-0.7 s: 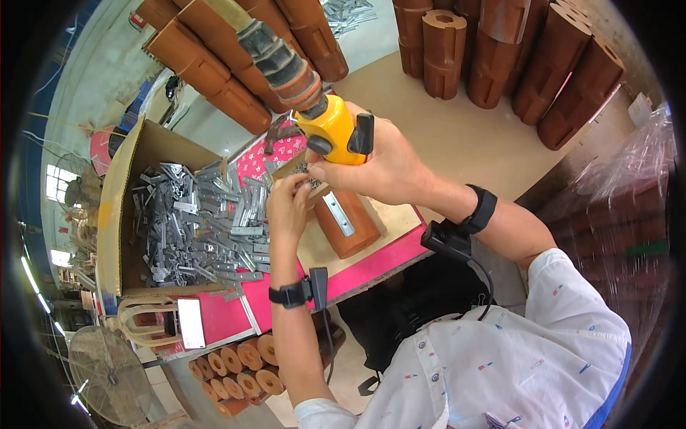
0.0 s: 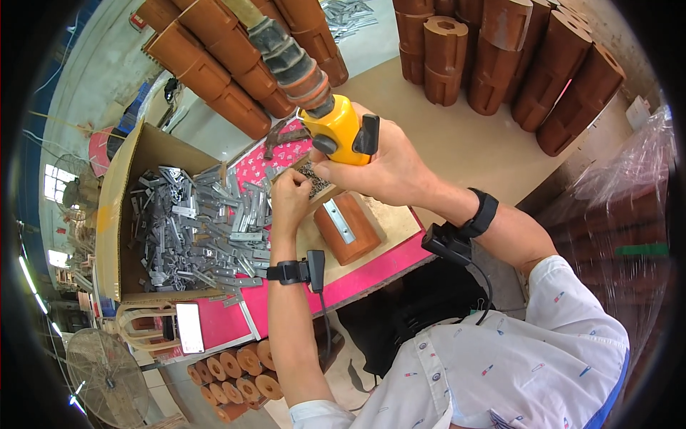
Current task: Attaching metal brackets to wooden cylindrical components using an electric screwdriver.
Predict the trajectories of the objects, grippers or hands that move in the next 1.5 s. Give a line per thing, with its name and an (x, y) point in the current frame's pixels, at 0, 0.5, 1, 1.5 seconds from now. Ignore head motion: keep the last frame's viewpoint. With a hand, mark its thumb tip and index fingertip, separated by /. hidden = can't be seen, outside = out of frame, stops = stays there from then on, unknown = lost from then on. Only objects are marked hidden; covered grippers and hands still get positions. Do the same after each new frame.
yellow electric screwdriver: (331, 122) (292, 111) (267, 122) (262, 125)
small metal screw: hidden (313, 214) (333, 217) hidden
left hand: (309, 182)/(304, 182) (311, 220)/(308, 210) (335, 222)/(324, 206) (332, 214)/(323, 204)
right hand: (319, 173)/(315, 132) (281, 168)/(282, 128) (254, 180)/(257, 142) (252, 181)/(255, 140)

